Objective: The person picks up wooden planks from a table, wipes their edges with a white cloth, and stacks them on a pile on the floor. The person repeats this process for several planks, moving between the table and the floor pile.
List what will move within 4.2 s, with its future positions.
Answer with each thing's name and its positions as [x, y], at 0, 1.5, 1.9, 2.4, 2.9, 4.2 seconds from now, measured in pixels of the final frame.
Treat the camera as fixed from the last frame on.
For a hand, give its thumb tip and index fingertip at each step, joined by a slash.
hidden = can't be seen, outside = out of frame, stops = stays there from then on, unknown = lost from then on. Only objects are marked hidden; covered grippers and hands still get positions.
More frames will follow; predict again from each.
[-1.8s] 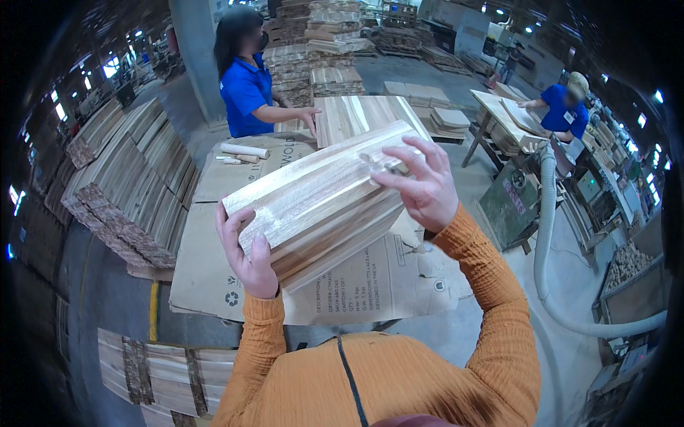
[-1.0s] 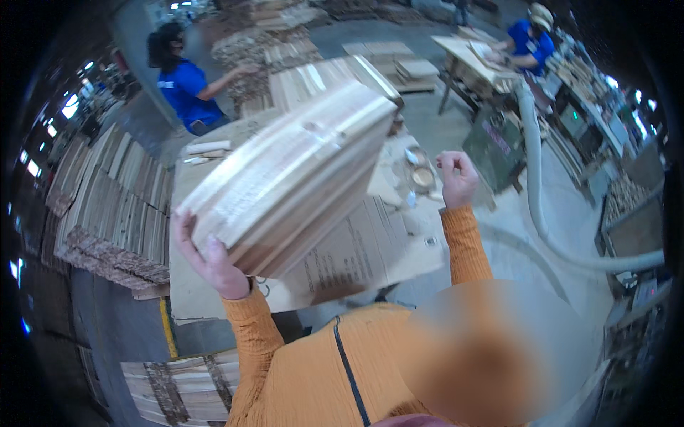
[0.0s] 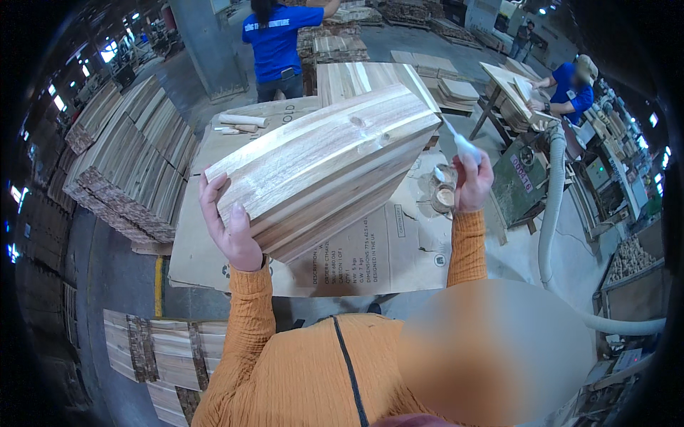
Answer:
bundle of striped wooden panels: [324, 171] [322, 170] [319, 171] [320, 166] [324, 171] [382, 235]
small white glue bottle: [466, 148] [422, 127] [421, 129] [474, 166] [456, 222] hidden
left hand: [238, 208]/[221, 175] [238, 203]/[215, 171] [238, 203]/[215, 170] [223, 185]/[207, 159] [187, 208]/[190, 163] [286, 343]/[267, 285]
right hand: [466, 156]/[463, 152] [433, 115]/[430, 118] [432, 117]/[429, 120] [478, 166]/[470, 164] [452, 223]/[455, 220] [434, 217]/[427, 195]

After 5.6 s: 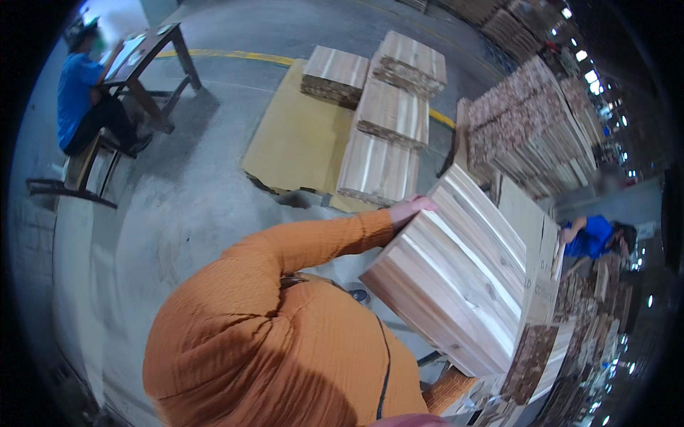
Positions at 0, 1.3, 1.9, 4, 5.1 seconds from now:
bundle of striped wooden panels: [454, 272] [338, 80] [325, 59] [342, 57] hidden
left hand: [436, 205]/[438, 205] [319, 73]/[309, 83] [331, 63]/[327, 65] [278, 109]/[282, 110] [398, 243]/[398, 244]
right hand: [508, 343]/[503, 321] [343, 134]/[349, 139] [305, 96]/[314, 104] [265, 175]/[259, 177] [284, 278]/[279, 275]

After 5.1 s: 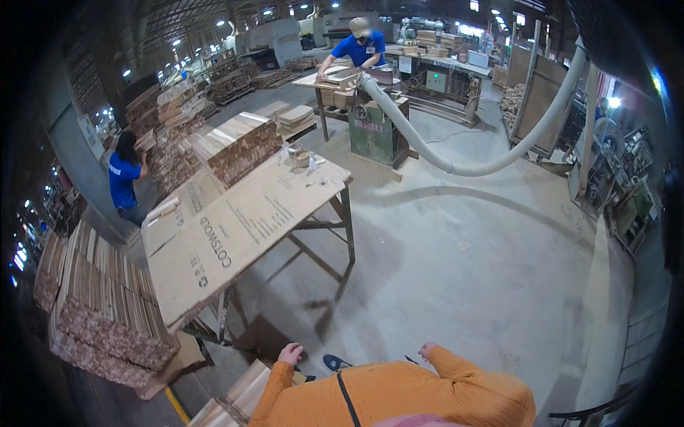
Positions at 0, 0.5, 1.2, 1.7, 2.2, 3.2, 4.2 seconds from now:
bundle of striped wooden panels: [235, 139] [235, 139] [235, 139] [232, 142] [225, 172] [247, 215] [215, 177]
left hand: [304, 344]/[302, 341] [269, 251]/[274, 252] [200, 175]/[209, 186] [206, 170]/[212, 181] [187, 207]/[196, 215] [220, 282]/[203, 285] [178, 210]/[158, 212]
right hand: [413, 351]/[416, 353] [320, 271]/[319, 272] [252, 161]/[260, 159] [239, 142]/[261, 144] [246, 161]/[259, 154] [271, 174]/[264, 187] [331, 159]/[330, 162]

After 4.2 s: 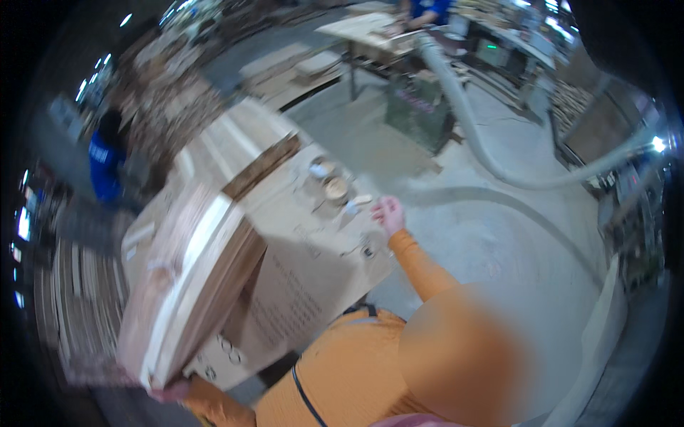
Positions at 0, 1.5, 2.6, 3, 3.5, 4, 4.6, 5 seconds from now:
bundle of striped wooden panels: [190, 283] [155, 297] [188, 330] [185, 330] [188, 329] stops
left hand: [158, 363]/[136, 379] [133, 379]/[112, 342] [200, 384]/[145, 366] [196, 384]/[142, 365] [195, 379]/[142, 366] [195, 376]/[142, 366] [200, 385]/[145, 368] [197, 386]/[142, 369]
right hand: [381, 199]/[378, 199] [352, 182]/[353, 179] [198, 260]/[197, 257] [208, 264]/[193, 257] [206, 311]/[182, 272] [209, 309]/[185, 264] [216, 306]/[192, 267] [214, 312]/[189, 279]

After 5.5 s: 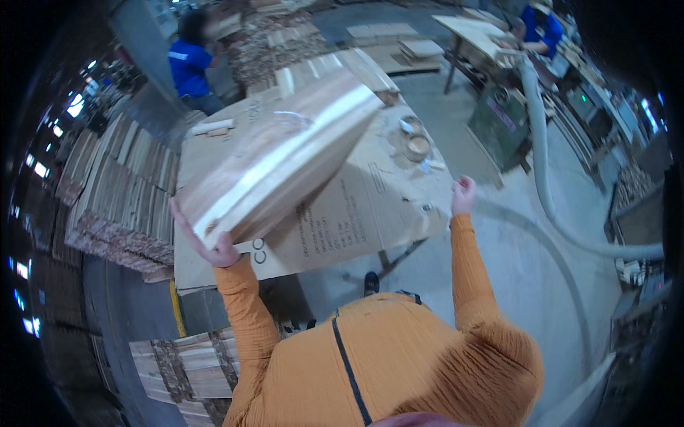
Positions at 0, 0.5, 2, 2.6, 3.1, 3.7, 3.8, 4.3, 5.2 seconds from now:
bundle of striped wooden panels: [280, 165] [272, 162] [265, 169] [266, 171] stops
small white glue bottle: [424, 168] [421, 167] [305, 98] [308, 99] [311, 99] [321, 99] [321, 100] [321, 99] [408, 102]
right hand: [452, 180]/[459, 173] [418, 173]/[429, 166] [324, 89]/[324, 89] [326, 89]/[326, 90] [329, 89]/[328, 91] [339, 87]/[338, 90] [341, 87]/[341, 91] [338, 87]/[340, 92] [432, 101]/[426, 96]

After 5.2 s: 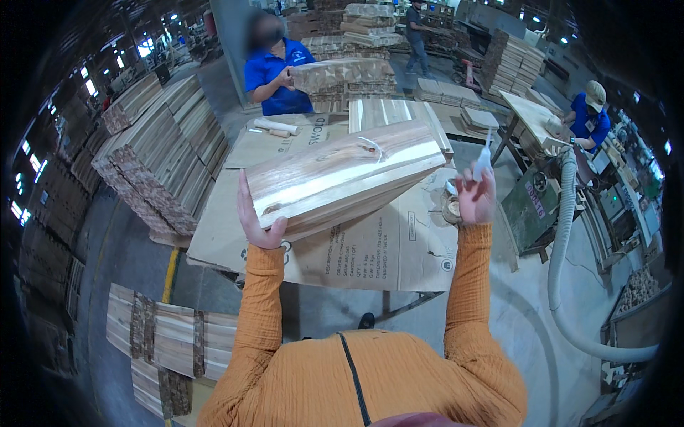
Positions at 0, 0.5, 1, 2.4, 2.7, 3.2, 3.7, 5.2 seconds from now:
bundle of striped wooden panels: [342, 181] [353, 187] [347, 188] [328, 263] [300, 305] [228, 406] [184, 425] [151, 391]
small white glue bottle: [482, 163] [478, 247] [464, 240] hidden hidden hidden hidden hidden
left hand: [286, 216]/[245, 173] [288, 233]/[245, 186] [272, 240]/[236, 189] [246, 314]/[269, 301] [247, 360]/[262, 347] outside outside outside
right hand: [487, 170]/[484, 165] [471, 247]/[474, 247] [462, 245]/[471, 237] [383, 214]/[371, 221] [352, 252]/[344, 251] [245, 356]/[242, 347] [196, 382]/[203, 383] [158, 379]/[167, 379]

